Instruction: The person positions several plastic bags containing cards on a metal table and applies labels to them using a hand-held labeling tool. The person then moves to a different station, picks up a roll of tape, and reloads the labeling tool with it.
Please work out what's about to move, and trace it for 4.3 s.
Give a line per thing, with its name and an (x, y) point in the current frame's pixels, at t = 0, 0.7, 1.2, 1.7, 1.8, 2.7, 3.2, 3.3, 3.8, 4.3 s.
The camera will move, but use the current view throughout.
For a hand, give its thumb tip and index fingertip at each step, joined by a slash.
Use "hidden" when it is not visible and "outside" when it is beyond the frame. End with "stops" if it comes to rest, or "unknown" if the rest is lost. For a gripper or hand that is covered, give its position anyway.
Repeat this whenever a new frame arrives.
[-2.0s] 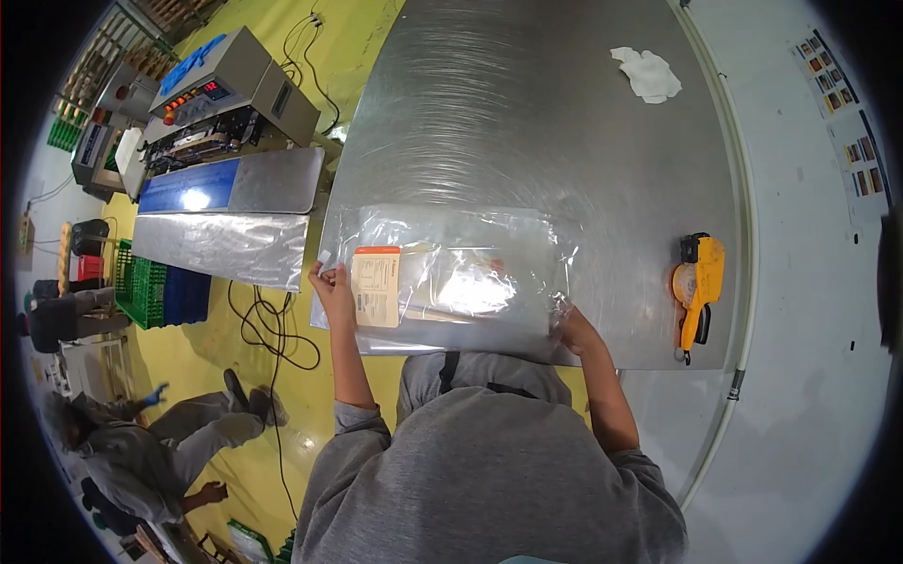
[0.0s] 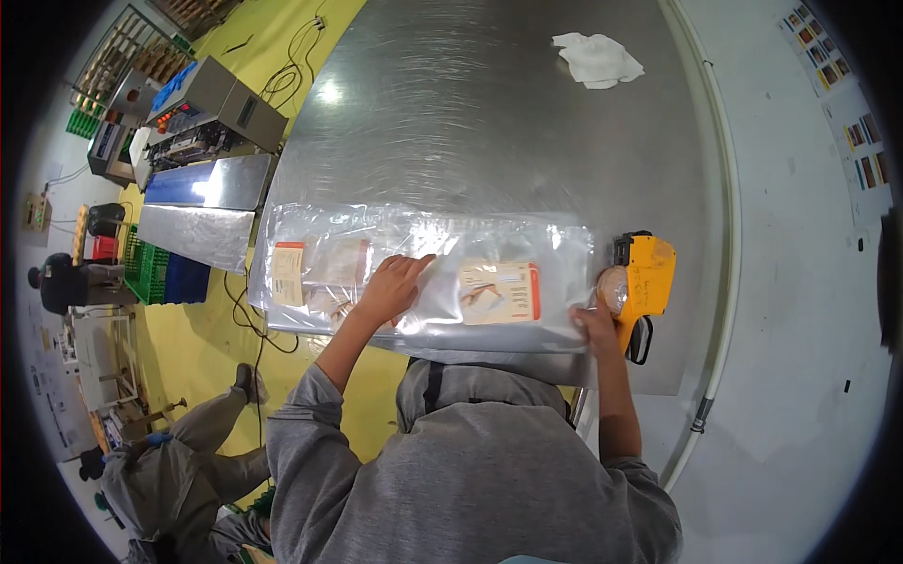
yellow labeling gun: (642, 286) (642, 286) (642, 286) (642, 286) (642, 286) (642, 286) (642, 286) (642, 286) (642, 286) (678, 250)
stack of clear plastic bags: (497, 289) (552, 277) (545, 277) (541, 286) (549, 293) stops
clear bag with card: hidden hidden hidden hidden hidden (553, 273) (554, 274) (554, 273) (552, 276) (567, 174)
left hand: (417, 284)/(430, 253) (527, 261)/(505, 209) (539, 347)/(506, 301) (489, 326)/(493, 298) (465, 322)/(468, 289) (497, 330)/(509, 315) (501, 322)/(506, 313) (502, 321)/(508, 313) (511, 313)/(515, 303) (559, 231)/(564, 207)
right hand: (571, 310)/(575, 293) (610, 251)/(606, 246) (527, 206)/(525, 205) (486, 225)/(472, 219) (499, 232)/(490, 224) (550, 285)/(558, 284) (551, 284)/(565, 288) (560, 281)/(574, 285) (632, 318)/(633, 318) (632, 298)/(662, 293)

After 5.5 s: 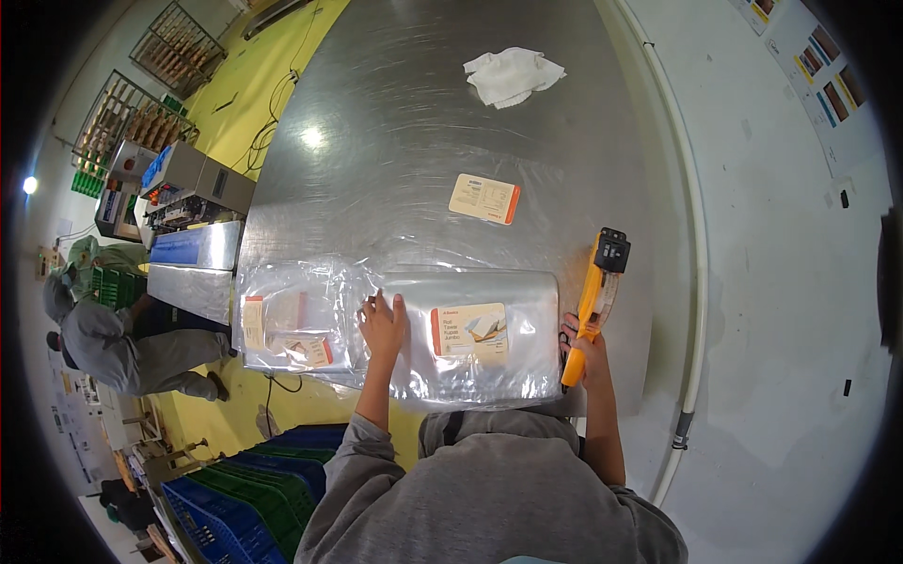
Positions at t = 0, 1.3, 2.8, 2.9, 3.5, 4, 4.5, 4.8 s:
yellow labeling gun: (598, 293) (588, 347) (537, 362) (562, 356) (649, 341) (540, 361) (567, 359) (584, 351)
clear bag with card: (470, 330) (470, 330) (507, 329) (508, 328) (496, 268) (483, 210) hidden hidden
clear bag with card: hidden hidden hidden hidden (489, 333) (504, 329) (472, 217) (472, 217)
left hand: (400, 297)/(378, 292) (460, 381)/(459, 367) (462, 377)/(461, 364) (463, 376)/(460, 367) (448, 355)/(450, 350) (465, 377)/(461, 369) (456, 370)/(449, 354) (462, 377)/(458, 370)
right hand: (575, 341)/(578, 314) (584, 404)/(585, 385) (592, 383)/(599, 364) (611, 383)/(618, 365) (632, 398)/(632, 376) (598, 378)/(600, 357) (610, 395)/(605, 369) (629, 388)/(625, 365)

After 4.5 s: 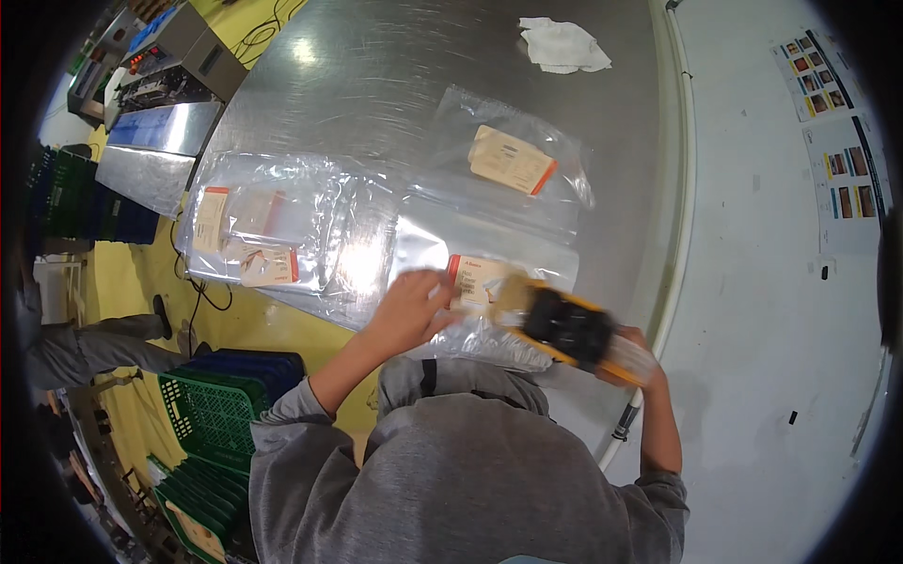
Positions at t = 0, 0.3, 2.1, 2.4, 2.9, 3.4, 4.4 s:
yellow labeling gun: (571, 327) (581, 323) (562, 340) (567, 338) (517, 330) (671, 352) (648, 330)
left hand: (448, 316)/(447, 296) (441, 325)/(438, 317) (441, 319)/(443, 301) (439, 326)/(439, 319) (445, 325)/(446, 307) (428, 252)/(424, 250) (430, 252)/(429, 248)
right hand: (596, 371)/(594, 345) (609, 369)/(610, 346) (589, 376)/(589, 358) (599, 370)/(604, 351) (569, 362)/(575, 342) (622, 390)/(619, 360) (596, 384)/(600, 363)

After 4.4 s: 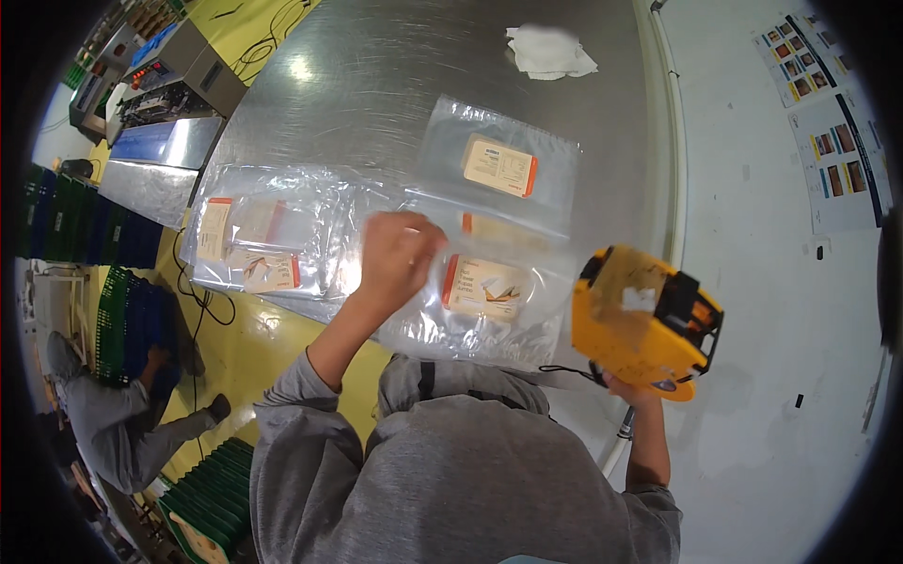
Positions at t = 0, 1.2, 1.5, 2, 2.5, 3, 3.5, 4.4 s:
yellow labeling gun: (645, 321) (566, 332) (620, 352) (609, 326) (527, 334) (583, 325) (603, 323) (610, 334)
left hand: (425, 250)/(424, 245) (437, 321)/(434, 313) (432, 259)/(420, 254) (431, 313)/(429, 304) (439, 324)/(436, 310) (428, 233)/(421, 215) (440, 306)/(439, 299) (442, 256)/(433, 231)
right hand: (596, 378)/(600, 357) (598, 365)/(602, 349) (601, 388)/(602, 368) (608, 379)/(612, 360) (572, 364)/(578, 345) (590, 374)/(592, 353) (601, 375)/(604, 354) (584, 374)/(584, 357)

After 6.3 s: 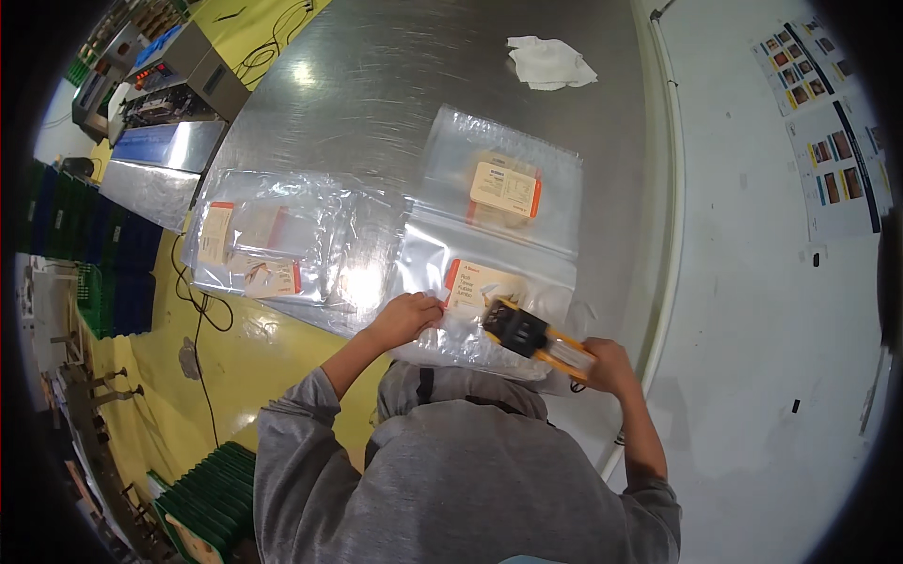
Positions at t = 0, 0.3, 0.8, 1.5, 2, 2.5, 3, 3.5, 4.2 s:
yellow labeling gun: (533, 337) (613, 318) (564, 319) (560, 326) (566, 324) (544, 339) (613, 327) (539, 331) (549, 335)
left hand: (441, 332)/(439, 317) (440, 302)/(426, 296) (472, 313)/(464, 309) (460, 307)/(453, 288) (437, 314)/(437, 310) (440, 309)/(443, 280) (439, 301)/(438, 293) (442, 337)/(441, 326) (437, 331)/(435, 317)
right hand: (573, 369)/(582, 352) (607, 371)/(613, 352) (565, 372)/(578, 342) (559, 385)/(577, 344) (562, 379)/(577, 349) (563, 388)/(566, 364) (606, 381)/(607, 362) (580, 369)/(588, 356) (582, 374)/(590, 356)

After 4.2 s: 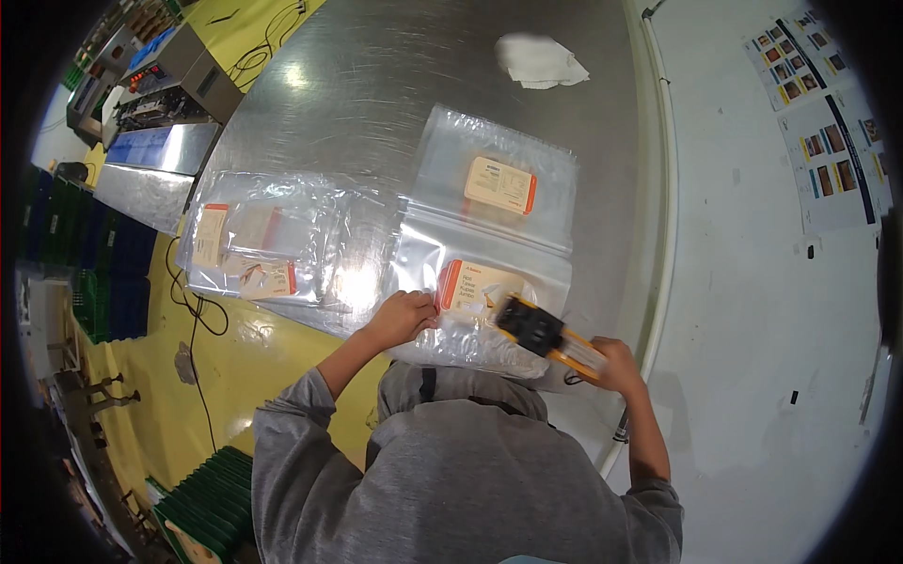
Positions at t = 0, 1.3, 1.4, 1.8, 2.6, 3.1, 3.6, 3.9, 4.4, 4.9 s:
yellow labeling gun: (545, 333) (531, 323) (558, 331) (512, 347) (512, 341) (569, 346) (525, 324) (537, 315) (509, 344) (547, 324)
left hand: (434, 330)/(431, 317) (433, 329)/(430, 319) (435, 324)/(431, 317) (433, 321)/(430, 300) (433, 330)/(432, 316) (428, 272)/(420, 261) (431, 320)/(431, 308) (430, 315)/(427, 309) (438, 322)/(437, 302) (433, 326)/(430, 317)
right hand: (579, 371)/(586, 354) (568, 366)/(576, 347) (583, 371)/(590, 354) (557, 378)/(561, 359) (561, 368)/(565, 350) (576, 392)/(580, 368) (556, 361)/(564, 343) (567, 359)/(575, 342) (549, 379)/(553, 356) (569, 371)/(572, 347)

